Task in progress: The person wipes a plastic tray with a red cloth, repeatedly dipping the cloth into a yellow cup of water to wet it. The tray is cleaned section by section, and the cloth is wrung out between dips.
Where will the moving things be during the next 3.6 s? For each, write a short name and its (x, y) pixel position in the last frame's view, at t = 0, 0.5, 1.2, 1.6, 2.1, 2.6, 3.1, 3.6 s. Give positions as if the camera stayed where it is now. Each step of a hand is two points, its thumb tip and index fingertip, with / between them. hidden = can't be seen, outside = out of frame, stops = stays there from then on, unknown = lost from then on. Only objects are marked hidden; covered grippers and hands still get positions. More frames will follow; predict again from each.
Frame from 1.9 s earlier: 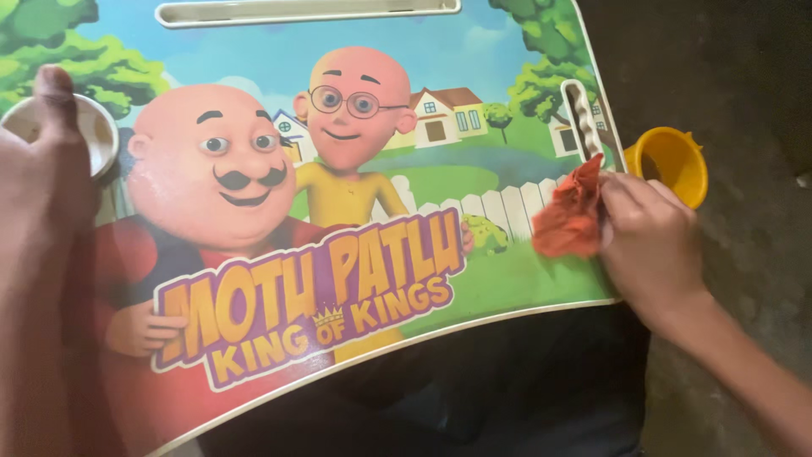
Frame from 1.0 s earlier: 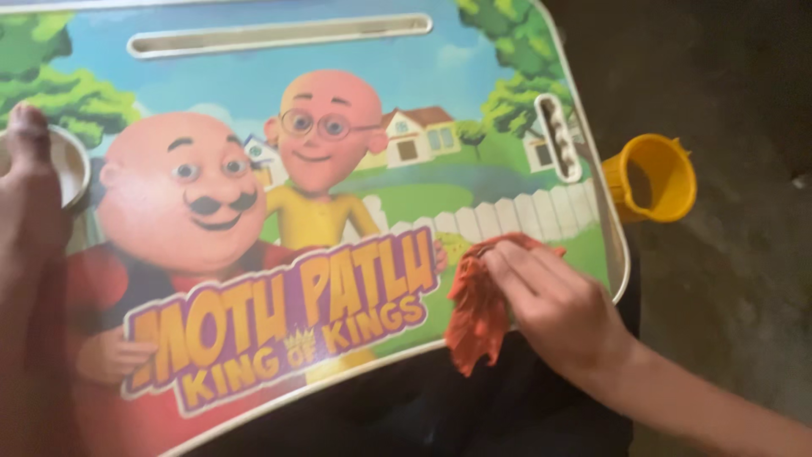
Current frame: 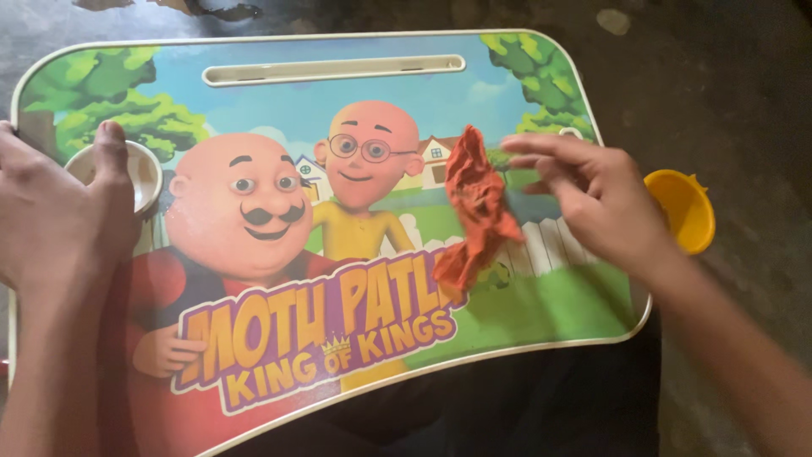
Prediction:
red cloth: (476, 213) (501, 251) (502, 310) (507, 283) (509, 264) (488, 255) (425, 258) (409, 271)
cartoon-printed plastic tray: (324, 213) (322, 213) (314, 212) (321, 214) (313, 213) (322, 211) (308, 214) (304, 214)
left hand: (114, 146)/(9, 141) (114, 142)/(9, 143) (97, 132)/(42, 156) (113, 137)/(37, 154) (96, 139)/(69, 171) (99, 119)/(74, 157) (88, 114)/(92, 158) (74, 116)/(104, 151)
right hand: (530, 169)/(504, 146) (487, 237)/(480, 202) (524, 308)/(495, 281) (525, 272)/(500, 253) (520, 263)/(499, 243) (507, 253)/(490, 237) (463, 249)/(441, 238) (463, 253)/(433, 251)

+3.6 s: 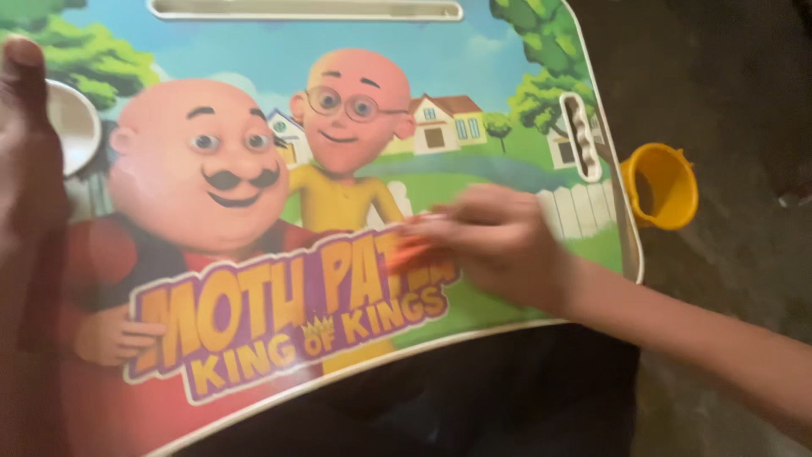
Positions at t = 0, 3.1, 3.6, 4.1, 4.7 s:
red cloth: (416, 248) (448, 227) (404, 228) (588, 245) (684, 122)
cartoon-printed plastic tray: (301, 182) hidden (283, 177) (293, 190) (519, 116)
right hand: (475, 230)/(445, 226) (479, 224)/(466, 210) (446, 228)/(435, 215) (604, 247)/(588, 227) (711, 137)/(685, 133)

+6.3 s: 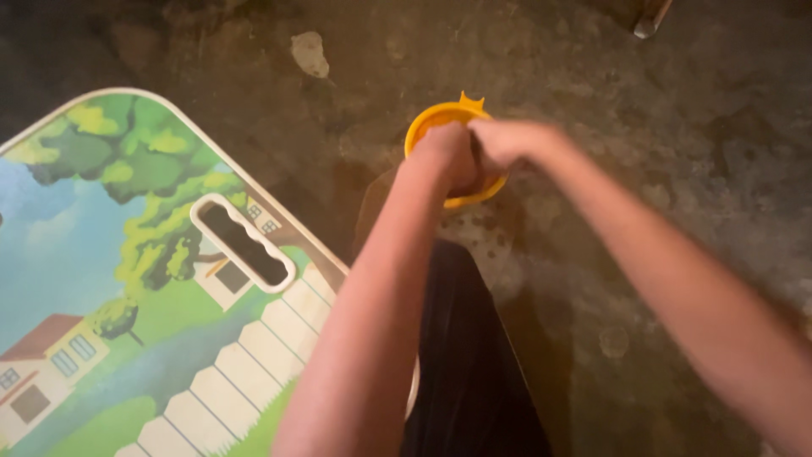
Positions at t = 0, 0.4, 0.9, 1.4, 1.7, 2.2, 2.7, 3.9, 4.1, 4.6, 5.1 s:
red cloth: hidden hidden (464, 121) (489, 150) (486, 138) (480, 117) hidden (467, 145) (473, 123) (465, 116) (470, 141)
left hand: (471, 169)/(461, 149) (464, 160)/(451, 140) (484, 144)/(465, 111) (476, 79)/(485, 118) (489, 110)/(486, 135) (493, 99)/(490, 127) (481, 109)/(469, 125) (446, 152)/(437, 139) (463, 161)/(447, 116) (448, 114)/(442, 94) (454, 119)/(448, 102)
right hand: (473, 183)/(455, 163) (469, 200)/(457, 182) (488, 137)/(470, 122) (515, 87)/(466, 131) (495, 94)/(465, 121) (489, 94)/(470, 120) (488, 94)/(449, 129) (490, 134)/(484, 130) (494, 117)/(484, 121) (498, 151)/(495, 132) (477, 137)/(464, 128)

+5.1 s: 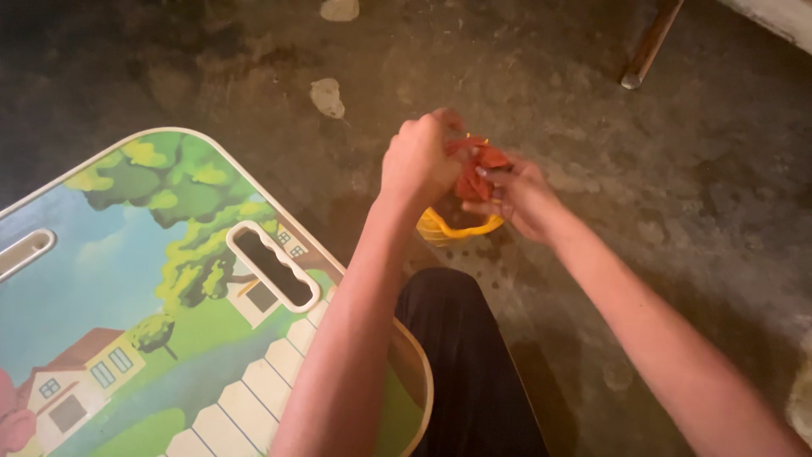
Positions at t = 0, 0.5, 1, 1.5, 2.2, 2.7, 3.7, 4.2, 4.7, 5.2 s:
red cloth: (480, 171) (464, 177) (489, 173) (479, 199) (513, 156) (494, 158) (513, 152) (509, 170) (505, 171) (501, 171)
left hand: (465, 152)/(460, 136) (449, 182)/(451, 159) (465, 184)/(497, 155) (472, 209)/(458, 204) (511, 143)/(495, 167) (493, 138)/(482, 167) (505, 185)/(537, 159) (487, 172)/(474, 164) (474, 167)/(474, 163) (490, 167)/(482, 167)
right hand: (486, 168)/(473, 159) (488, 151)/(461, 179) (495, 185)/(479, 180) (488, 197)/(477, 198) (507, 170)/(509, 163) (502, 168)/(505, 159) (527, 184)/(507, 173) (502, 186)/(515, 189) (516, 163)/(521, 163) (512, 163)/(509, 162)

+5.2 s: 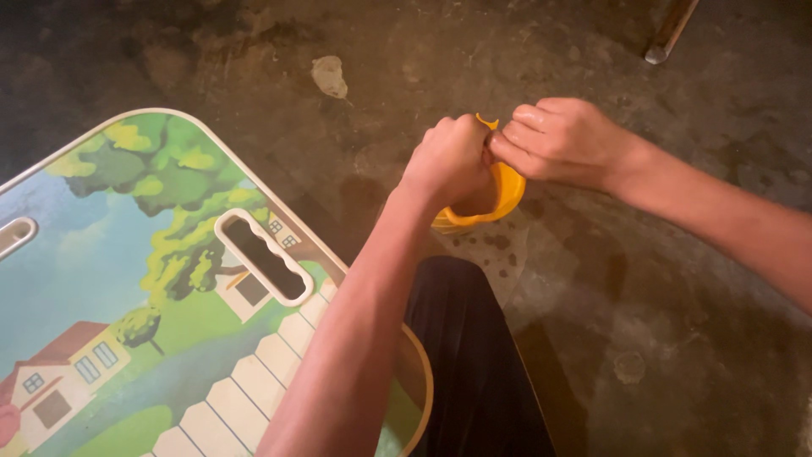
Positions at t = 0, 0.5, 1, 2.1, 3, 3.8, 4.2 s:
left hand: (490, 147)/(482, 148) (491, 159)/(489, 118) (483, 154)/(494, 140) (477, 144)/(472, 152) (484, 144)/(469, 136) (498, 181)/(480, 178) (503, 152)/(492, 158)
right hand: (512, 143)/(510, 142) (504, 167)/(505, 171) (510, 157)/(500, 166) (495, 156)/(488, 147) (493, 171)/(496, 164) (515, 169)/(496, 168) (515, 150)/(493, 132)

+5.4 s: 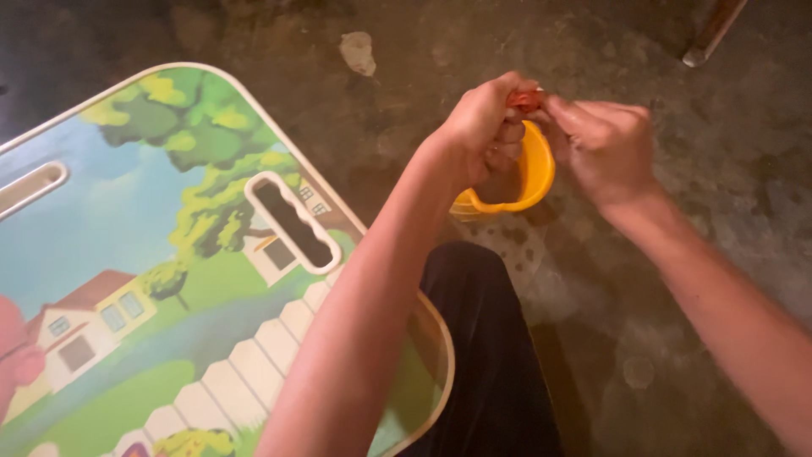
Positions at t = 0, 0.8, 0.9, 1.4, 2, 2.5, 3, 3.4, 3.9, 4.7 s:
red cloth: (525, 102) (296, 334) (331, 383) (391, 352) (469, 367) (420, 341) (382, 348) (352, 353) (314, 360) (164, 341)
cartoon-printed plastic tray: (165, 279) (71, 390) (69, 392) (62, 388) (43, 418) (36, 402) (24, 438) (20, 456) (57, 429) (47, 436)
left hand: (529, 82)/(524, 110) (283, 371)/(290, 320) (316, 423)/(311, 386) (377, 411)/(376, 361) (456, 440)/(445, 418) (418, 435)/(407, 397) (314, 406)/(303, 397) (312, 378)/(304, 372) (339, 427)/(328, 418) (199, 404)/(187, 373)
right hand: (538, 116)/(544, 104) (325, 190)/(314, 146) (301, 199)/(290, 157) (256, 253)/(226, 231) (270, 219)/(249, 212) (281, 206)/(251, 210) (284, 204)/(248, 192) (246, 247)/(227, 217) (267, 233)/(252, 200) (284, 237)/(258, 210)

